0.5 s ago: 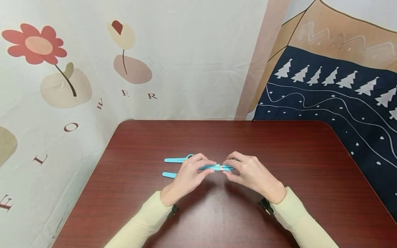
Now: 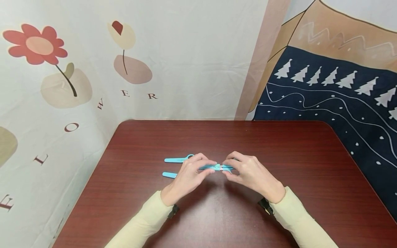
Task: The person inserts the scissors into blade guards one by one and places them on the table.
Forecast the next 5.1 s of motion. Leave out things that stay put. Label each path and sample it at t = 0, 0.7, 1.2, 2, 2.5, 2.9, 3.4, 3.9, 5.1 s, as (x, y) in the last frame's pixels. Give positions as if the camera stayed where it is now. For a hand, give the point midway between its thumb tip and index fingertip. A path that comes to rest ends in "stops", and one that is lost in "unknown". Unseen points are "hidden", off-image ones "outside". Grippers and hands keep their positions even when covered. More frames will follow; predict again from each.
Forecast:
light blue scissors: (226, 168) (226, 168) (225, 168) (225, 168) (224, 169) (224, 169) (223, 170) (222, 171) (219, 173)
right hand: (219, 172) (219, 172) (219, 172) (219, 172) (218, 172) (217, 173) (216, 173) (215, 173) (211, 173)

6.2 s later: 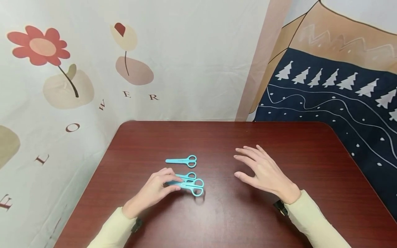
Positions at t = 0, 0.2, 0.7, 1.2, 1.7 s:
light blue scissors: (192, 187) (187, 188) (186, 194) stops
light blue blade guard: (177, 184) (173, 185) (172, 189) (169, 190) (169, 191)
left hand: (176, 187) (172, 188) (171, 191) (168, 194) (168, 195)

